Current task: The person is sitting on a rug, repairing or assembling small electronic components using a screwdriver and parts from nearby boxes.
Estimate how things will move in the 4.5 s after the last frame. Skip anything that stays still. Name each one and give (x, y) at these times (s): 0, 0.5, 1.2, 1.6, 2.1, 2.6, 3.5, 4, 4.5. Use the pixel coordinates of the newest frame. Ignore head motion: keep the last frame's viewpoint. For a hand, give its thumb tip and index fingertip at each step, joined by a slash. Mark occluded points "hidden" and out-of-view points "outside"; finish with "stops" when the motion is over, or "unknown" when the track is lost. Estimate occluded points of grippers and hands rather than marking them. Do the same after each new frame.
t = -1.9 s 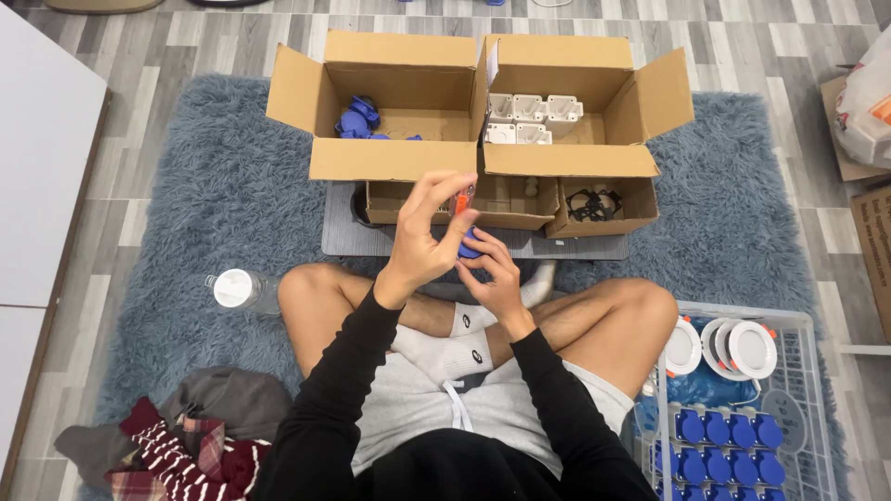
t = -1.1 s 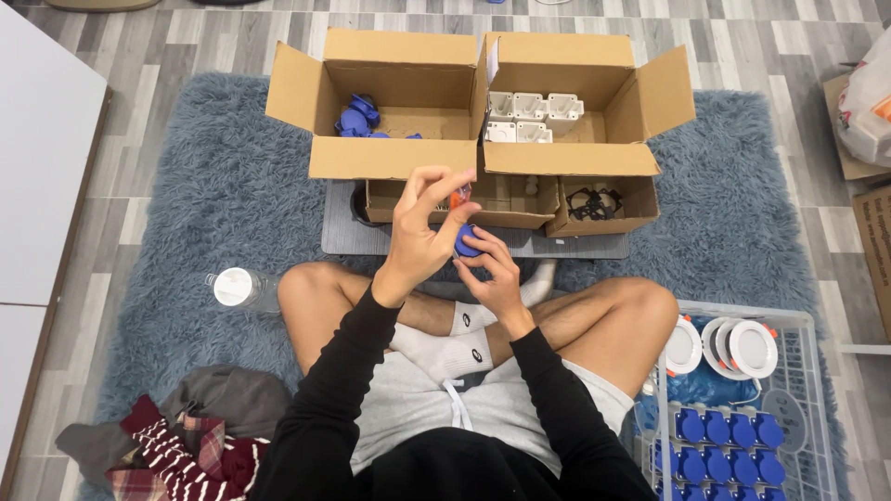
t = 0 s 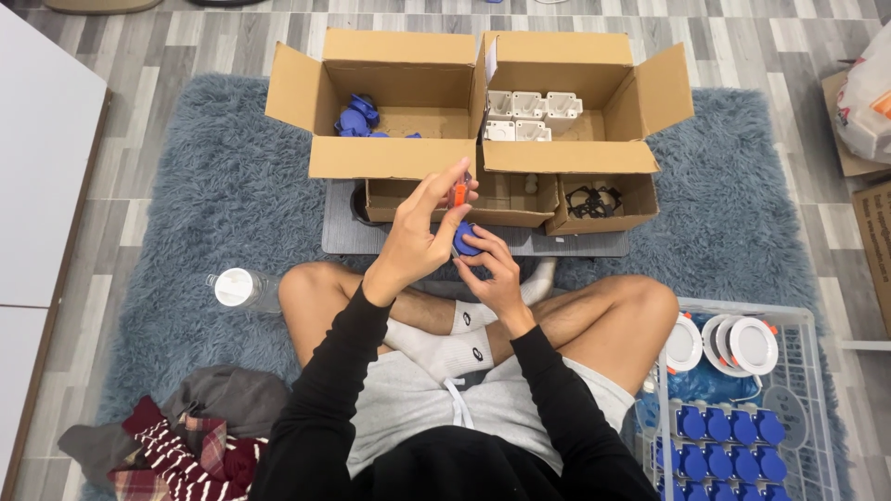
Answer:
orange-handled screwdriver: (459, 195) (418, 248) (443, 337) (450, 339) (467, 312) (488, 279) stops
white socket with blue lid: (468, 241) (468, 238) (463, 244) (472, 245) (462, 294) (461, 305) (471, 306) (465, 315) (468, 316)
left hand: (465, 204)/(468, 158) (443, 259)/(422, 215) (453, 326)/(464, 331) (458, 350)/(469, 340) (442, 306)/(444, 275) (442, 311)/(443, 281) (475, 337)/(449, 287) (464, 329)/(458, 285) (467, 340)/(462, 302)
right hand: (456, 258)/(462, 260) (457, 257)/(463, 258) (463, 263)/(471, 247) (460, 259)/(479, 231) (455, 313)/(468, 278) (454, 323)/(469, 290) (466, 327)/(474, 289) (463, 341)/(471, 284) (476, 319)/(473, 295)

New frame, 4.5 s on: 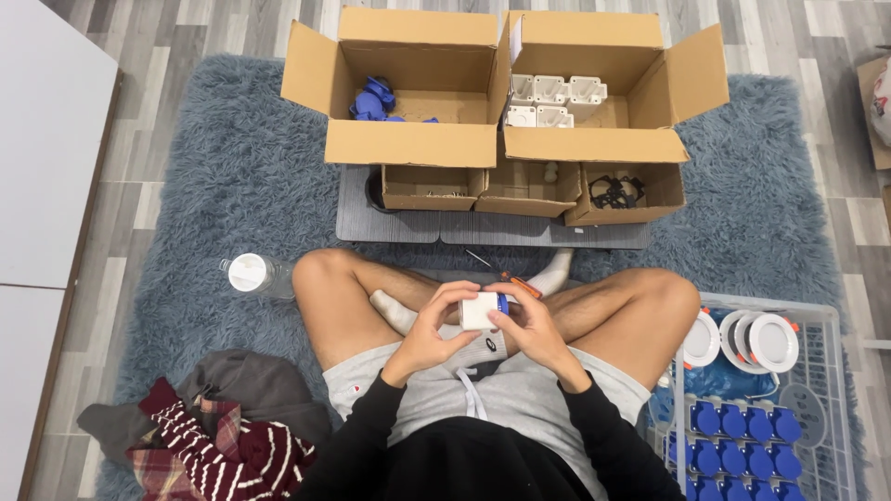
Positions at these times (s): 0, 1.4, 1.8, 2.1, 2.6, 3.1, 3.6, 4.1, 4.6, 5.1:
left hand: (482, 335)/(478, 296) (460, 306)/(476, 291) (480, 336)/(472, 287) (483, 341)/(473, 287) (477, 324)/(475, 289) (481, 331)/(477, 290) (469, 310)/(479, 297) (479, 330)/(476, 295) (471, 312)/(477, 289) (473, 322)/(470, 284)
right hand: (491, 313)/(488, 288) (481, 339)/(482, 303) (496, 318)/(494, 281) (488, 326)/(492, 288) (488, 329)/(493, 288) (486, 329)/(491, 287) (481, 340)/(482, 294) (489, 325)/(488, 290) (483, 337)/(485, 296) (485, 335)/(489, 290)

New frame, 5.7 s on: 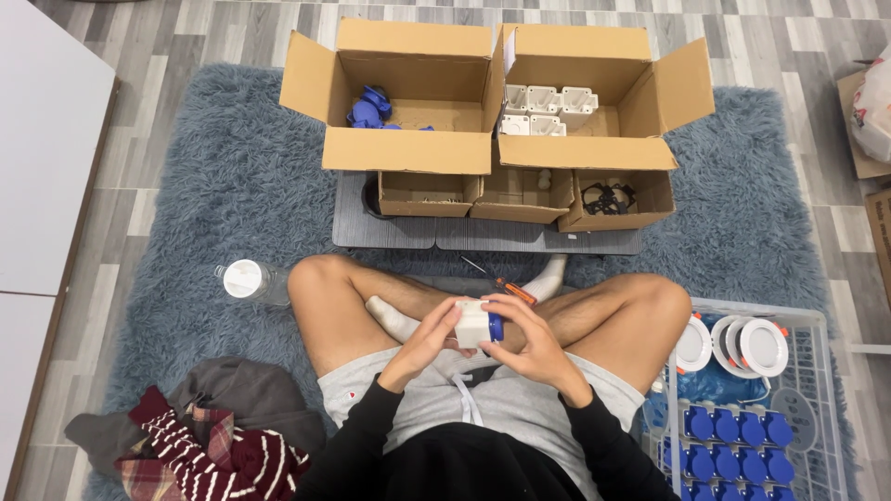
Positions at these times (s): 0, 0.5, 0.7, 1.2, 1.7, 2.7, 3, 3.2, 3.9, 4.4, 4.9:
left hand: (455, 307)/(474, 300) (469, 323)/(476, 299) (478, 337)/(477, 299) (483, 346)/(476, 292) (466, 312)/(480, 302) (485, 348)/(478, 296) (470, 317)/(477, 294) (459, 306)/(481, 301) (486, 357)/(487, 308) (467, 314)/(479, 295) (483, 337)/(483, 303)
right hand: (481, 345)/(480, 305) (482, 343)/(485, 297) (492, 326)/(489, 292) (485, 336)/(489, 297) (481, 345)/(478, 318) (487, 340)/(488, 300) (484, 350)/(482, 310) (481, 350)/(476, 321) (490, 334)/(491, 301) (486, 348)/(488, 311) (498, 329)/(495, 298)

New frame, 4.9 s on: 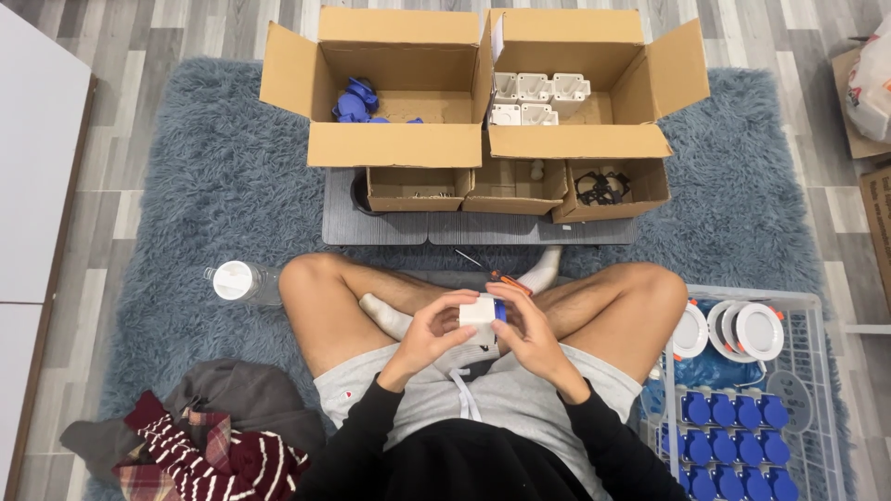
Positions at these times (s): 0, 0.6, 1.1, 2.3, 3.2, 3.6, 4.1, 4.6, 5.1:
white socket with blue lid: (482, 312) (485, 315) (484, 323) (569, 357) (735, 425) (702, 423) (693, 424) stops
left hand: (477, 330)/(476, 297) (474, 335)/(465, 282) (474, 325)/(484, 297) (549, 373)/(559, 332) (484, 325)/(483, 304) stops
right hand: (492, 322)/(488, 291) (487, 330)/(492, 293) (487, 345)/(490, 308) (564, 397)/(590, 332) (723, 430)/(746, 412) (687, 431)/(695, 402) (681, 431)/(686, 407) (681, 423)/(684, 407) (678, 421)/(680, 407)

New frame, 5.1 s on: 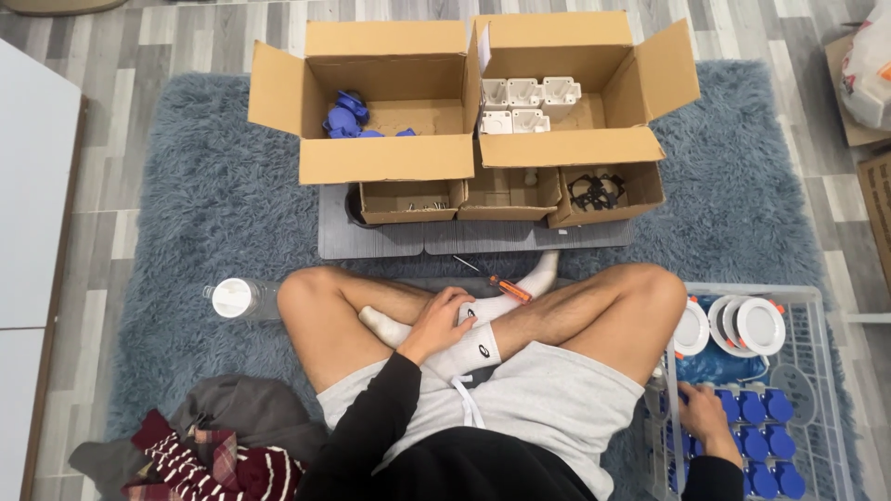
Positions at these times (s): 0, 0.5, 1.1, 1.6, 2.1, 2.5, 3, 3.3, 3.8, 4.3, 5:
blue socket lid with black core: (352, 106) (352, 106) (358, 105) (363, 105) (383, 126) (438, 250) (473, 256) (475, 257) (476, 253) (478, 248) (473, 225)
black rubber gasket: hidden hidden hidden hidden hidden hidden hidden hidden hidden (579, 205) (482, 233)
left hand: (472, 319)/(472, 301) (422, 142)/(420, 114) (377, 130)/(355, 99) (372, 118)/(368, 100) (401, 160)/(376, 98) (458, 276)/(447, 223) (483, 278)/(480, 236) (479, 280)/(479, 240) (480, 276)/(478, 235) (485, 266)/(474, 230) (467, 244)/(473, 244)
right hand: (674, 398)/(676, 384) (658, 318)/(680, 299) (606, 289)/(622, 278) (608, 290)/(622, 282) (605, 291)/(620, 281) (617, 226)/(620, 215) (582, 184)/(601, 190) (576, 199)/(600, 190) (599, 203)/(614, 194) (588, 215)/(591, 206) (493, 250)/(493, 241)

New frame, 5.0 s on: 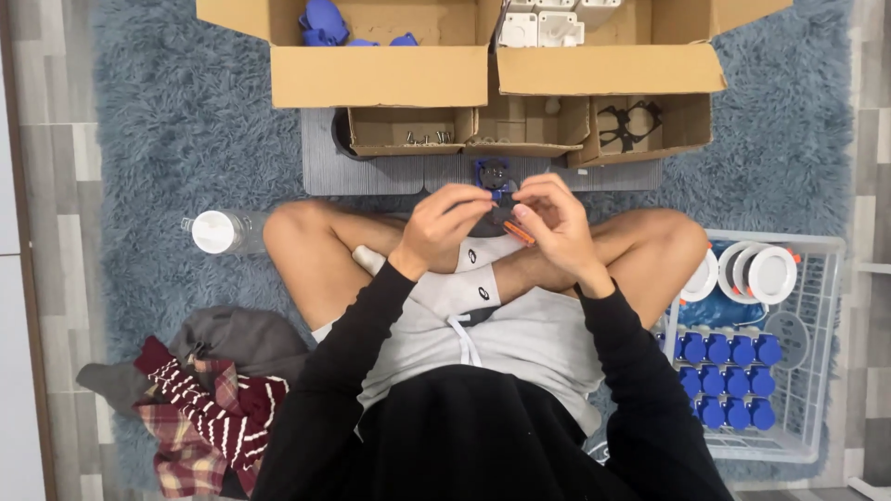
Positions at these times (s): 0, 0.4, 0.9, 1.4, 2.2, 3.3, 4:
blue socket lid with black core: (491, 178) (493, 186) (494, 186) (497, 185) (494, 185) (486, 184) (456, 244)
black rubber gasket: (503, 188) (495, 182) (494, 180) (497, 180) (494, 183) (486, 184) (459, 244)
white plastic socket housing: (599, 4) (599, 4) (599, 4) (599, 4) (599, 4) hidden outside
left hand: (484, 204)/(491, 205) (480, 190)/(484, 190) (481, 190)/(484, 191) (483, 189)/(490, 194) (483, 197)/(483, 202) (490, 210)/(470, 164) (467, 268)/(441, 219)
right hand: (513, 208)/(513, 196) (512, 193)/(507, 190) (512, 191)/(506, 188) (513, 191)/(510, 187) (513, 197)/(508, 197) (507, 199)/(501, 200) (658, 3)/outside

